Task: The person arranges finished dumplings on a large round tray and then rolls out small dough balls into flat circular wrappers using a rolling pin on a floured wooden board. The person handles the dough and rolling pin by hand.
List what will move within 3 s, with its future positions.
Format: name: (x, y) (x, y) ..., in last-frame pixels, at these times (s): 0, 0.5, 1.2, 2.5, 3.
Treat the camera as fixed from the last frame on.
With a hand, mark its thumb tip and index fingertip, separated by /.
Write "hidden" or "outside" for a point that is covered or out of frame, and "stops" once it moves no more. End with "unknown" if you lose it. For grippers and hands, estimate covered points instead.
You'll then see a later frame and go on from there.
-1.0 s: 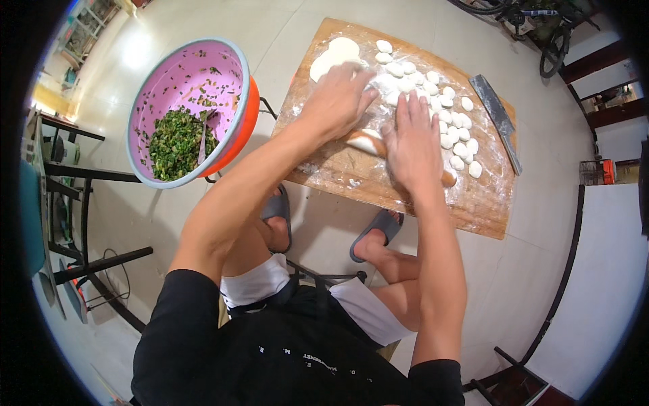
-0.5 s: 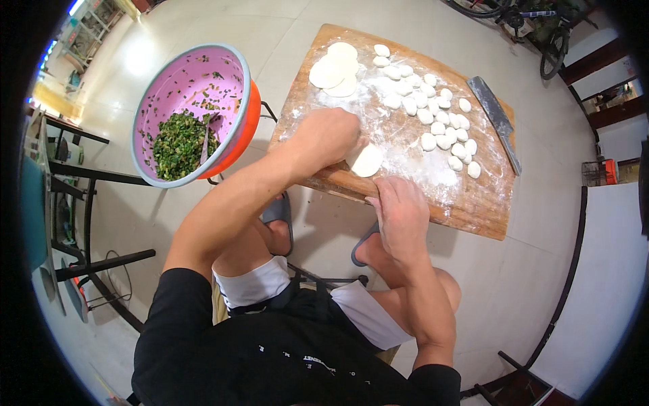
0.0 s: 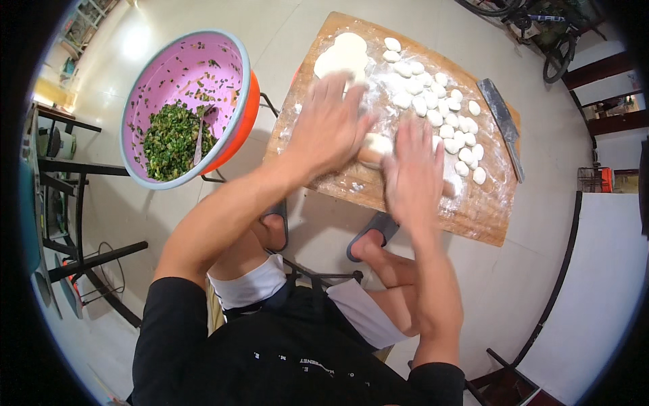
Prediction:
wooden rolling pin: (389, 163) (391, 174) (381, 174) (471, 134) (464, 131)
flat round dough wrapper: (377, 146) (370, 167) (372, 138) (320, 91) (320, 91)
left hand: (369, 113)/(360, 86) (366, 144)/(364, 117) (371, 122)/(369, 127) (423, 157)/(428, 148) (428, 164)/(429, 122)
right hand: (385, 156)/(407, 122) (379, 184)/(399, 143) (402, 189)/(411, 170) (477, 171)/(480, 165) (471, 167)/(475, 160)

